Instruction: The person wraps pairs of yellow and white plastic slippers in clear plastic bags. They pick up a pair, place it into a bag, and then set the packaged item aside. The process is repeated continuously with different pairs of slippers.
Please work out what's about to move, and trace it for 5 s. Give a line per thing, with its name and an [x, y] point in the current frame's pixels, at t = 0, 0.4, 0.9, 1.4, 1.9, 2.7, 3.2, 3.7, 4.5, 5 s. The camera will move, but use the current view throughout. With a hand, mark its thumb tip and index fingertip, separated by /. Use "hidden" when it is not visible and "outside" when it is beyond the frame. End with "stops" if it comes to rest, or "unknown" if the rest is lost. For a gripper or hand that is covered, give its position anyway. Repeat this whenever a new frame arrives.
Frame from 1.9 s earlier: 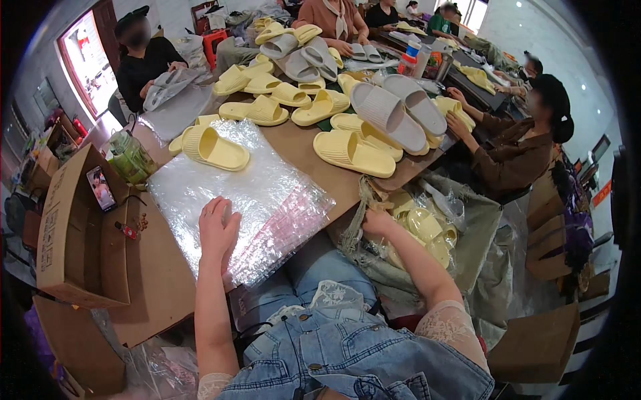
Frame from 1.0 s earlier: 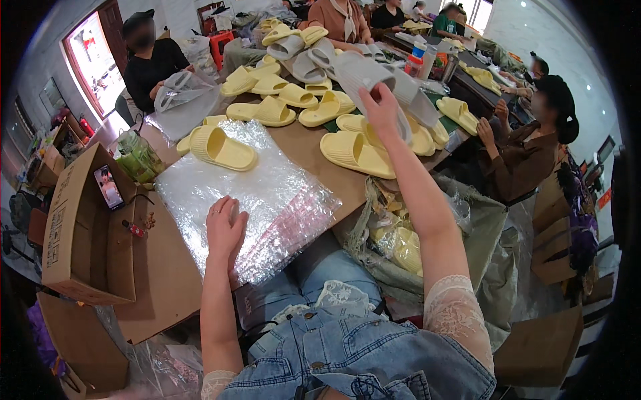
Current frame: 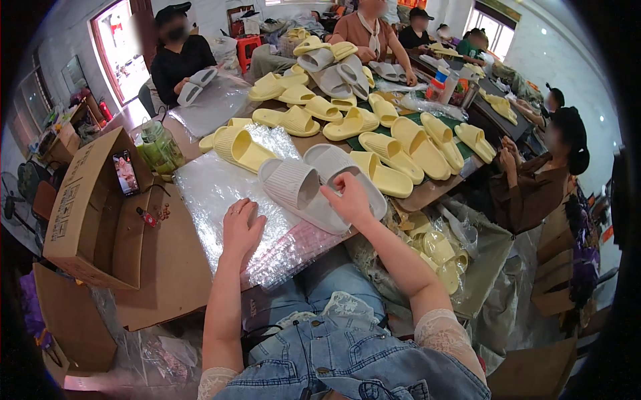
pair of grey-white slippers: [322, 188] [309, 173] [303, 178] [292, 200] [292, 204] [345, 240] [350, 247] [332, 252] [309, 229] [304, 210]
clear plastic bag: [258, 205] [258, 205] [258, 205] [258, 205] [258, 205] [258, 205] [253, 206] [254, 203] [288, 216] [303, 224]
left hand: [261, 219]/[254, 206] [261, 220]/[253, 206] [263, 220]/[255, 206] [259, 223]/[254, 209] [256, 223]/[253, 207] [271, 248]/[259, 224] [261, 225]/[260, 219] [272, 224]/[273, 213] [318, 264]/[323, 241] [342, 301]/[355, 278]
right hand: [322, 191]/[334, 182] [309, 176]/[317, 158] [303, 168]/[304, 161] [295, 187]/[299, 179] [291, 196]/[296, 194] [356, 236]/[356, 227] [356, 248]/[355, 236] [343, 247]/[344, 239] [318, 234]/[328, 231] [305, 210]/[317, 207]

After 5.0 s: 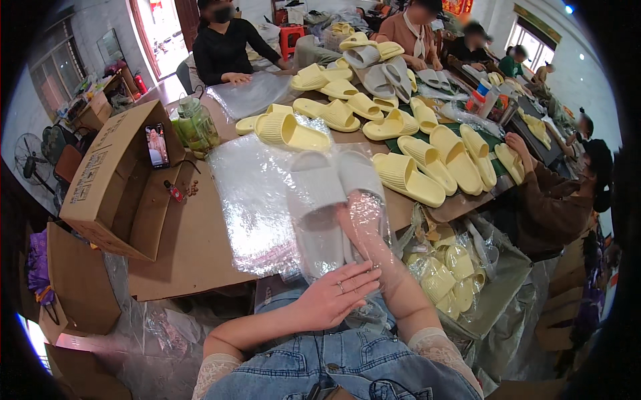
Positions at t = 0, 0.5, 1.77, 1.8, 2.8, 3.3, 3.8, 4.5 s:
pair of grey-white slippers: [335, 205] [306, 197] [310, 208] [311, 207] [327, 216] [472, 251] [478, 277] [484, 274]
clear plastic bag: [335, 220] [311, 211] [313, 216] [314, 215] [331, 225] [472, 258] [477, 279] [484, 273]
left hand: [362, 303]/[379, 281] [328, 279]/[337, 252] [281, 192]/[283, 179] [280, 192]/[282, 179] [257, 185]/[257, 173] [265, 184]/[266, 177] [261, 184]/[263, 177] [271, 188]/[270, 181]
right hand: [337, 205]/[349, 204] [304, 194]/[318, 193] [331, 250]/[330, 240] [337, 245]/[336, 236] [321, 214]/[327, 212] [477, 240]/[477, 237] [474, 284]/[470, 288] [460, 224]/[462, 225]

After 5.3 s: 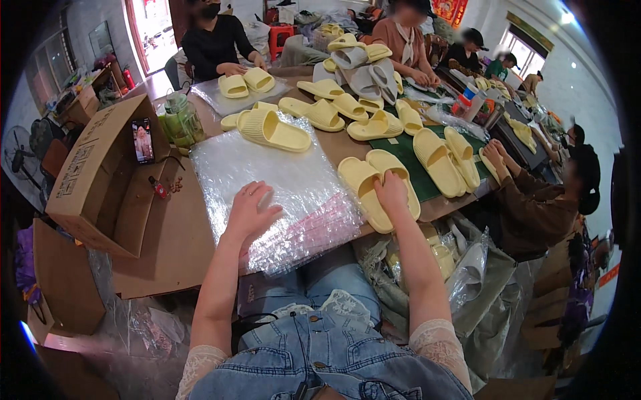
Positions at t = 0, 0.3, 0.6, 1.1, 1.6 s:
pair of yellow slippers: [379, 189] [383, 196] [403, 203] [368, 237] [340, 248]
left hand: [278, 212]/[269, 190] [284, 230]/[277, 205] [286, 227]/[279, 205] [282, 215]/[280, 210] [279, 206]/[282, 204]
right hand: [375, 180]/[386, 181] [381, 185]/[390, 189] [408, 198]/[411, 204] [379, 233]/[378, 223] [343, 253]/[352, 248]

